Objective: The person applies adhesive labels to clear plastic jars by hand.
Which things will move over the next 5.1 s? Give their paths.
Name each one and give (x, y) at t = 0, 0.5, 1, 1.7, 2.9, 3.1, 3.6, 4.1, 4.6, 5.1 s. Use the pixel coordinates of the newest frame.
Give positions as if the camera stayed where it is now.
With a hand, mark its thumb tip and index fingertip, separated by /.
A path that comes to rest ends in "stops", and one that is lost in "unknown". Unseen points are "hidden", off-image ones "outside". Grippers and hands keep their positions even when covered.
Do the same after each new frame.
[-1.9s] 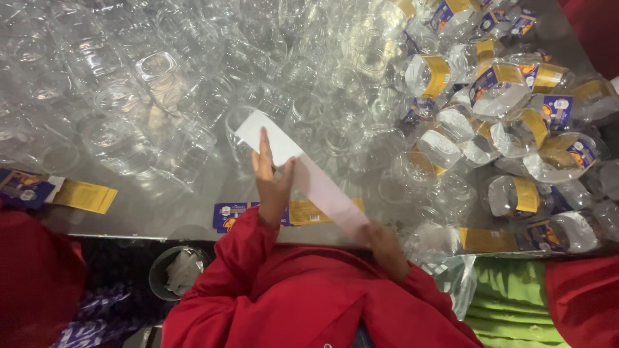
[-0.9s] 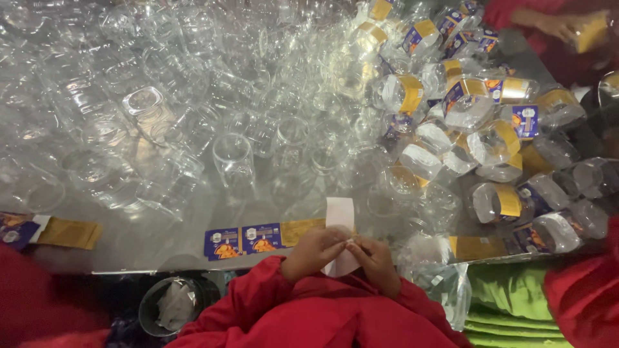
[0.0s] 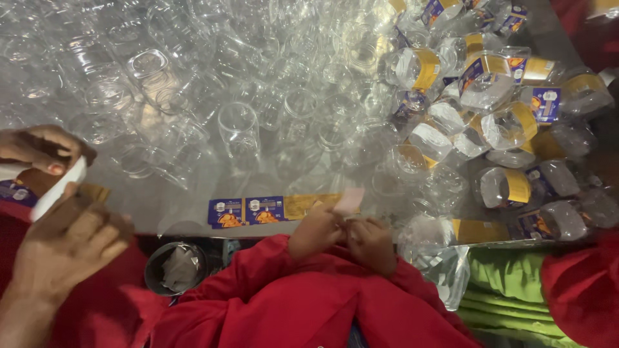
purple and gold label: (346, 208) (332, 201) (339, 209) (385, 237) (392, 235) (396, 233) (391, 234) (389, 236) (372, 235) (353, 250)
clear plastic jar: (241, 133) (241, 133) (241, 133) hidden (321, 213) (310, 203) (322, 241) (325, 206) (342, 225) (345, 222)
left hand: (344, 228)/(348, 221) (335, 216)/(337, 209) (345, 231)/(344, 223) (276, 134)/(261, 116) (309, 183)/(315, 174) (297, 172)/(301, 173) (330, 214)/(329, 202) (315, 191)/(317, 175) (333, 223)/(338, 205) (342, 244)/(346, 211)
right hand: (349, 229)/(350, 224) (426, 240)/(424, 231) (410, 238)/(413, 226) (403, 222)/(400, 223) (417, 216)/(414, 213) (422, 215)/(418, 211) (413, 210)/(410, 207) (407, 215)/(402, 214) (383, 219)/(380, 222) (368, 241)/(376, 246)

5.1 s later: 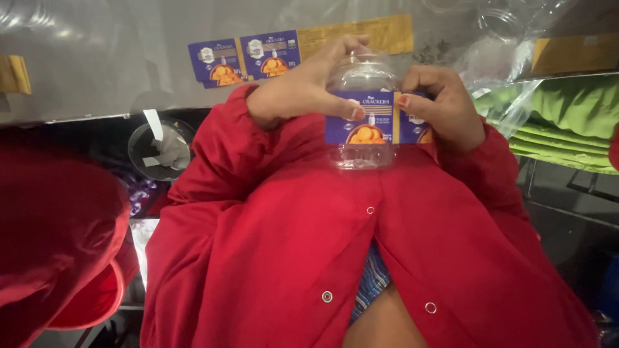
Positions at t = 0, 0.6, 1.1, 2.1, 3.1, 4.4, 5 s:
purple and gold label: (375, 118) (399, 67) (425, 44) hidden hidden hidden hidden
clear plastic jar: (363, 113) (401, 79) (423, 40) hidden hidden hidden hidden
purple and gold label: (298, 50) (298, 50) (298, 50) (298, 50) (354, 69) (386, 64) (352, 65)
left hand: (360, 115)/(368, 49) (343, 61)/(356, 53) (371, 70)/(368, 53) (351, 55)/(353, 25) (370, 64)/(367, 60) (366, 62)/(385, 52) (348, 52)/(360, 24)
right hand: (401, 102)/(412, 107) (390, 118)/(429, 34) (420, 73)/(429, 53) (545, 22)/outside (410, 53)/(406, 36) (428, 46)/(393, 43) (392, 82)/(387, 82)

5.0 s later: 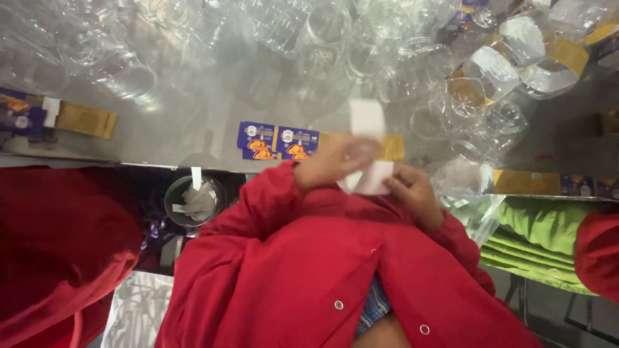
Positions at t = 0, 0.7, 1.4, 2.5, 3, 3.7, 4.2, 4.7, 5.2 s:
purple and gold label: (366, 159) (376, 159) (357, 158) (422, 200) (398, 206) (379, 205) (410, 161) (401, 180) hidden
clear plastic jar: (323, 41) (323, 41) (323, 41) hidden (365, 190) (374, 192) (396, 151) (400, 168) hidden
left hand: (363, 152)/(372, 137) (372, 180)/(373, 174) (359, 173)/(363, 164) (321, 92)/(315, 86) (372, 175)/(367, 160) (358, 188)/(374, 167) (374, 172)/(372, 162) (375, 176)/(373, 169) (355, 179)/(362, 165)
right hand: (390, 179)/(387, 179) (380, 181)/(378, 172) (451, 197)/(454, 188) (444, 177)/(441, 177) (410, 186)/(410, 192) (402, 211)/(402, 182) (404, 189)/(408, 178) (409, 187)/(420, 151) (532, 180)/(527, 157)

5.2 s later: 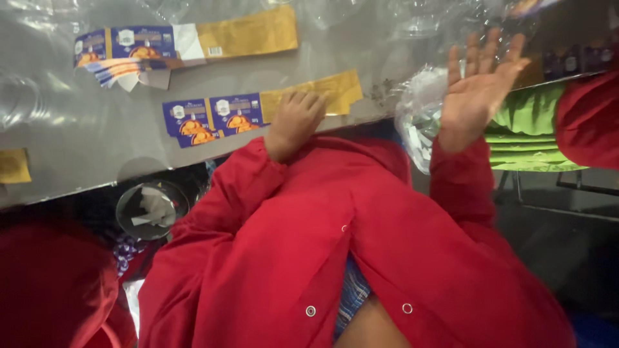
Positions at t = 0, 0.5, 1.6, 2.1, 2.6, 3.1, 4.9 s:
purple and gold label: (262, 108) (286, 108) (332, 102) (351, 107) (297, 88) (327, 87) (317, 93)
left hand: (321, 114)/(324, 96) (334, 103)/(332, 101) (337, 114)/(344, 98) (335, 102)/(346, 91) (272, 63)/(272, 33) (334, 104)/(336, 102) (317, 124)/(322, 116)
right hand: (525, 66)/(519, 34) (350, 110)/(347, 98) (381, 82)/(368, 85) (381, 93)/(351, 82) (365, 98)/(364, 101) (350, 110)/(347, 99) unknown

